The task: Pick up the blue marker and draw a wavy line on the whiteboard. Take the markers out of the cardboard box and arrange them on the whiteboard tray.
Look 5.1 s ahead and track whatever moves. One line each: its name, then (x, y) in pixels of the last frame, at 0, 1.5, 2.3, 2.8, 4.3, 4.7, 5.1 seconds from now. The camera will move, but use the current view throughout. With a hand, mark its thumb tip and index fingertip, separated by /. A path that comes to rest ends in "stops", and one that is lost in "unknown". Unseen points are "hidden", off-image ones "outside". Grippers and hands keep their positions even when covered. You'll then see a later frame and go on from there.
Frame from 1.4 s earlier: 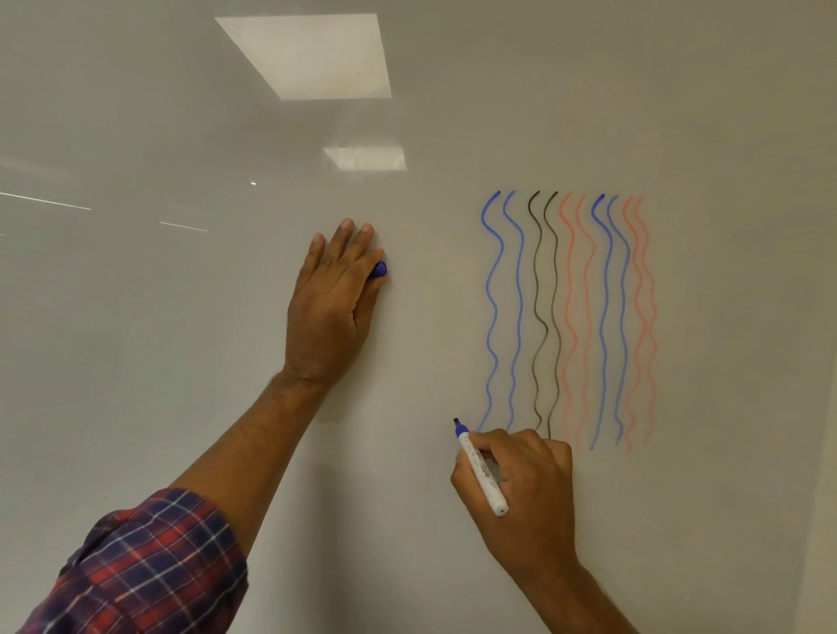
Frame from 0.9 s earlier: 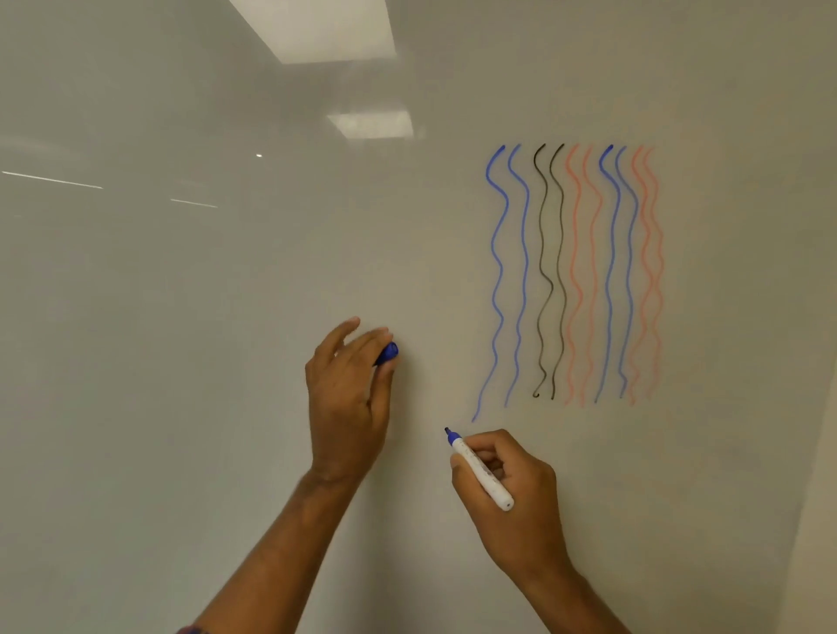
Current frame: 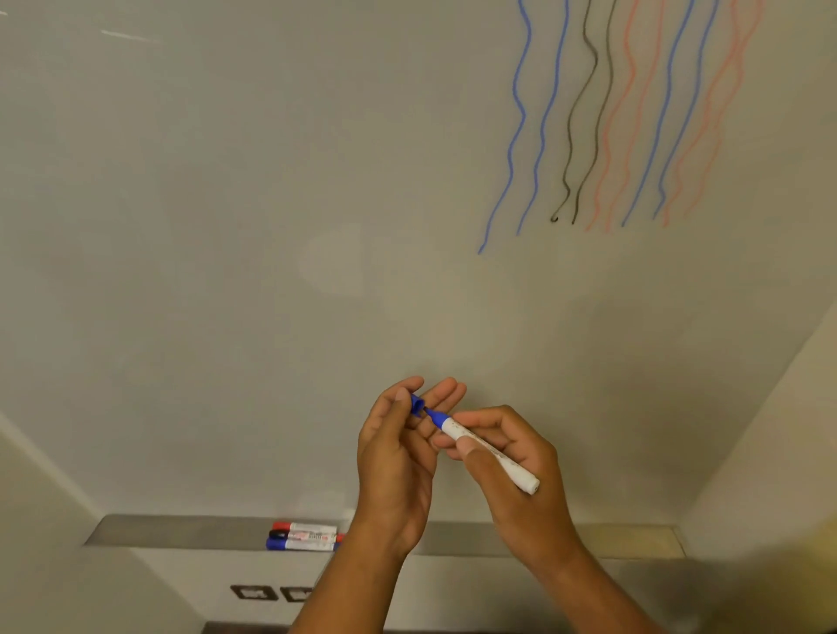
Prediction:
blue marker: (484, 452) (494, 537) outside outside hidden hidden hidden
blue marker cap: (416, 404) (454, 504) (479, 623) outside hidden hidden hidden
left hand: (400, 396)/(423, 384) (441, 494)/(458, 486) outside/(479, 610) outside outside/(652, 633) outside outside
right hand: (463, 440)/(456, 426) (481, 530)/(466, 512) outside outside outside outside outside

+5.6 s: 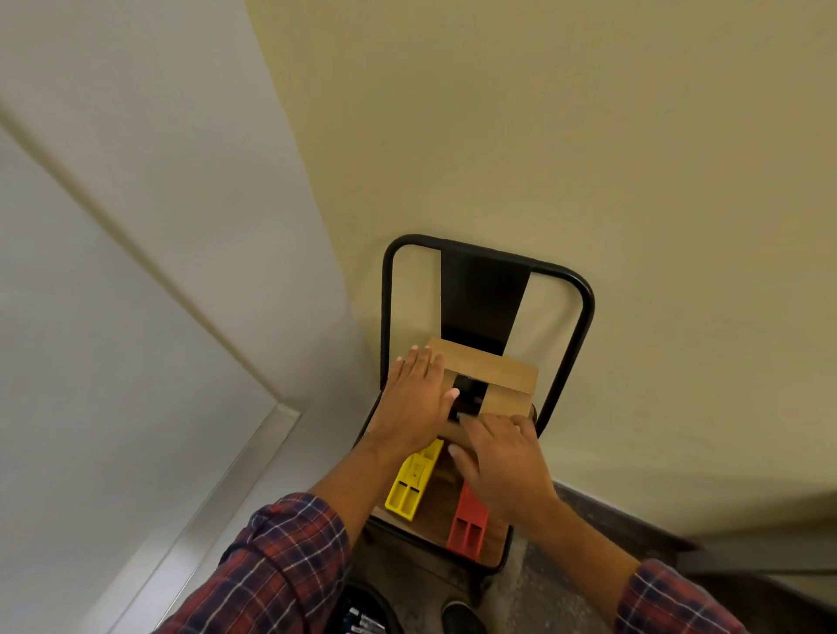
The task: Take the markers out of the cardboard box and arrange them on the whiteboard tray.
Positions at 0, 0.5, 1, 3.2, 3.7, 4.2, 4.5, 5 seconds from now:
black marker: hidden hidden hidden hidden (448, 387) (406, 401) (352, 474) (230, 606)
slim blue marker: hidden hidden hidden hidden (446, 373) (387, 393) (327, 468) (183, 626)
black marker: hidden hidden hidden hidden (437, 375) (373, 402) (319, 486) outside
left hand: (452, 386)/(437, 351) (451, 410)/(437, 376) (448, 411)/(434, 374) (414, 386)/(408, 341) (411, 381)/(401, 336) (367, 381)/(386, 381) (322, 467)/(338, 452) (164, 624)/(191, 597)
right hand: (452, 445)/(463, 426) (470, 435)/(457, 412) (484, 434)/(489, 428) (464, 408)/(466, 403) (450, 396)/(452, 380) (373, 407)/(366, 417) (313, 496)/(298, 488) outside

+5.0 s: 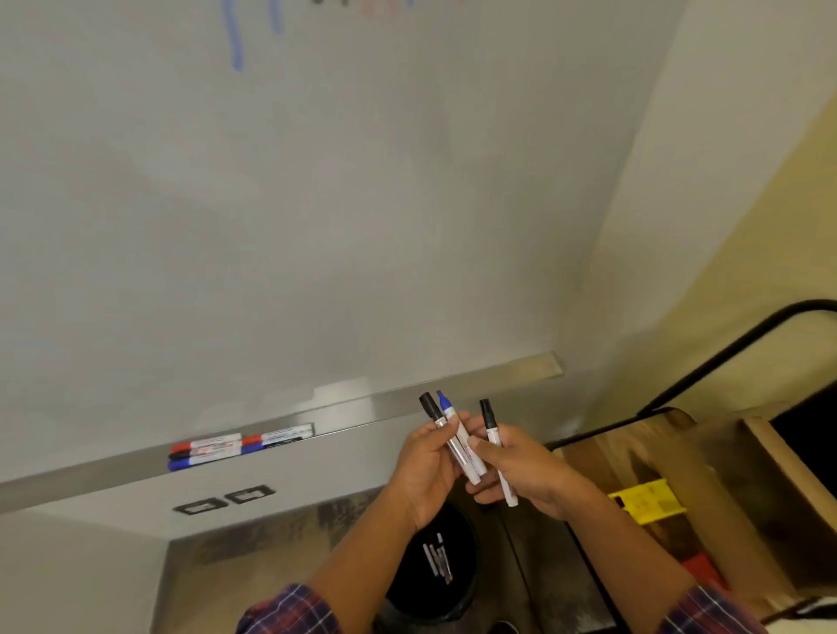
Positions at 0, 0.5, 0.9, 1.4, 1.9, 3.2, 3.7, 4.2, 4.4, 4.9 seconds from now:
black marker: (497, 451) (382, 410) (303, 415) (291, 431) (276, 427) stops
slim blue marker: (462, 433) (327, 447) (255, 473) (234, 480) (252, 459) (351, 430) (344, 425) stops
black marker: (450, 438) (315, 456) (241, 484) (218, 489) (237, 467) (280, 468) (291, 454) (312, 404) (344, 403) (349, 418)
left hand: (458, 421)/(472, 421) (305, 439)/(320, 432) (225, 465)/(242, 457) (201, 469)/(219, 461) (218, 447)/(236, 439) (267, 449)/(283, 440) (277, 434)/(295, 425) (279, 400)/(300, 398) (271, 420)/(271, 407) (293, 438)/(286, 413)
right hand: (469, 434)/(458, 445) (355, 418)/(357, 421) (292, 427)/(286, 415) (286, 443)/(275, 423) (251, 430)/(251, 431) (357, 422)/(349, 420) (333, 418)/(333, 422) (324, 408)/(319, 408) (354, 402)/(350, 403) (362, 408)/(360, 409)

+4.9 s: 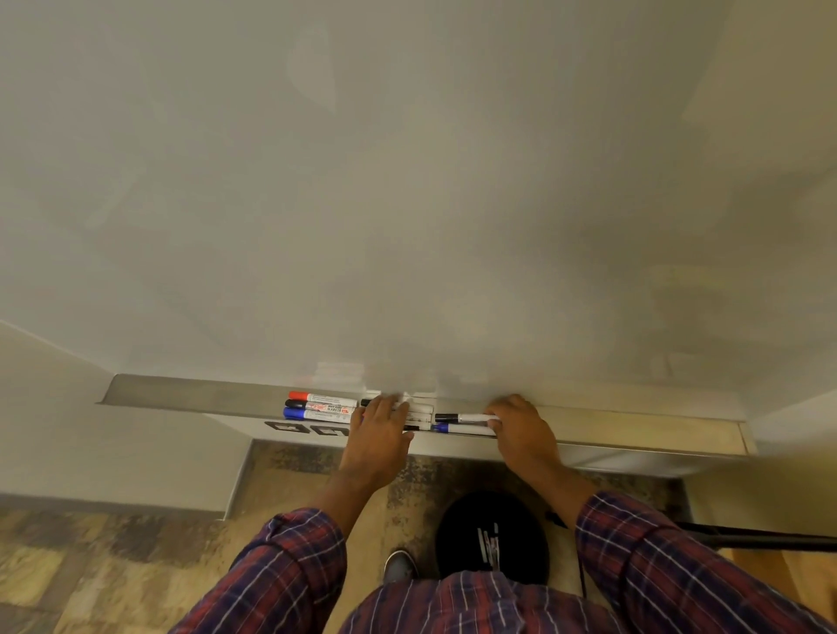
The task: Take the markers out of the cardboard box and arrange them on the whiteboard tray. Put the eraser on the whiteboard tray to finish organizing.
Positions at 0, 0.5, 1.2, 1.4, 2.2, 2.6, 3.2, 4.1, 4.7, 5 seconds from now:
left hand: (412, 431)/(408, 398) (409, 433)/(405, 399) (406, 437)/(404, 399) (406, 438)/(404, 400) (483, 465)/(476, 413) (631, 522)/(623, 455) outside outside outside outside
right hand: (492, 419)/(487, 418) (489, 429)/(481, 417) (468, 438)/(476, 413) (466, 440)/(472, 416) (524, 478)/(561, 439) (673, 538)/(729, 504) outside outside outside outside

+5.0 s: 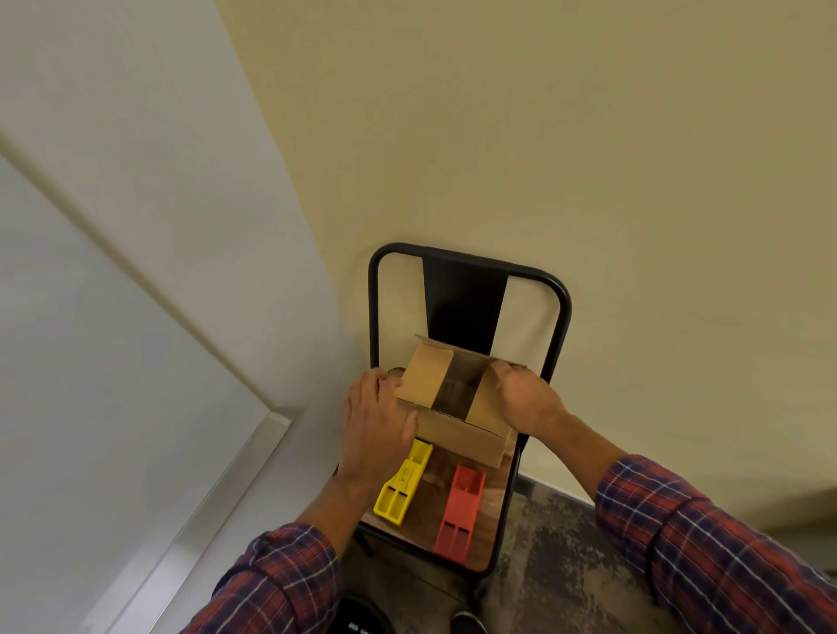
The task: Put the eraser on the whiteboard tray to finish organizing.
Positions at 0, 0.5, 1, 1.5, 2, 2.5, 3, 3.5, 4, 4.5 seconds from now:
yellow eraser: (403, 482) (403, 482) (403, 482) (403, 482) (403, 482) (409, 468) (394, 471) (299, 545) (170, 577) (152, 593)
left hand: (416, 419)/(400, 391) (435, 440)/(420, 392) (437, 453)/(429, 400) (435, 457)/(428, 400) (404, 468)/(386, 425) (418, 499)/(390, 461) (385, 505)/(378, 475) (294, 577)/(276, 535) outside/(140, 598) outside/(129, 618)
right hand: (506, 390)/(497, 370) (486, 373)/(489, 351) (462, 423)/(477, 386) (453, 429)/(477, 386) (456, 428)/(480, 383) (456, 444)/(475, 394) (410, 485)/(398, 432) (322, 543)/(288, 515) (208, 575)/(165, 558) (194, 582)/(156, 567)

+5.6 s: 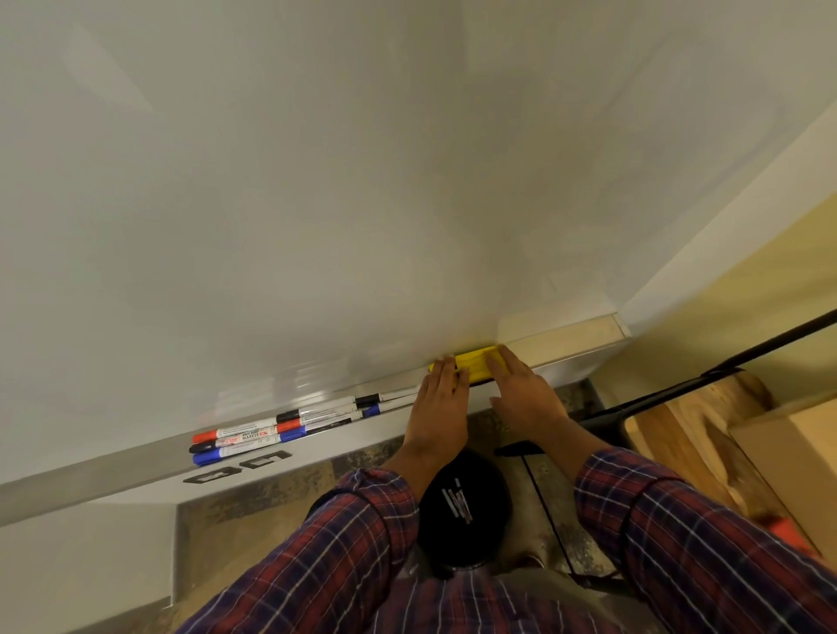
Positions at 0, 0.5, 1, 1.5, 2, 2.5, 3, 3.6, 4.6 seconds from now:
red eraser: (789, 535) (789, 535) (789, 535) (789, 535) (808, 569) (747, 550) (606, 508) (362, 462) (128, 471)
left hand: (454, 410)/(459, 361) (543, 433)/(517, 378) (709, 522)/(678, 445) (835, 604)/(783, 513) (771, 586)/(774, 524) (714, 561)/(728, 507) (574, 526)/(583, 472) (352, 484)/(344, 444) (128, 517)/(105, 468)
right hand: (496, 399)/(492, 353) (560, 425)/(575, 374) (719, 518)/(751, 464) (799, 590)/(833, 538) (824, 609)/outside (764, 571)/(764, 512) (617, 526)/(612, 475) (378, 487)/(367, 442) (215, 482)/(210, 429)

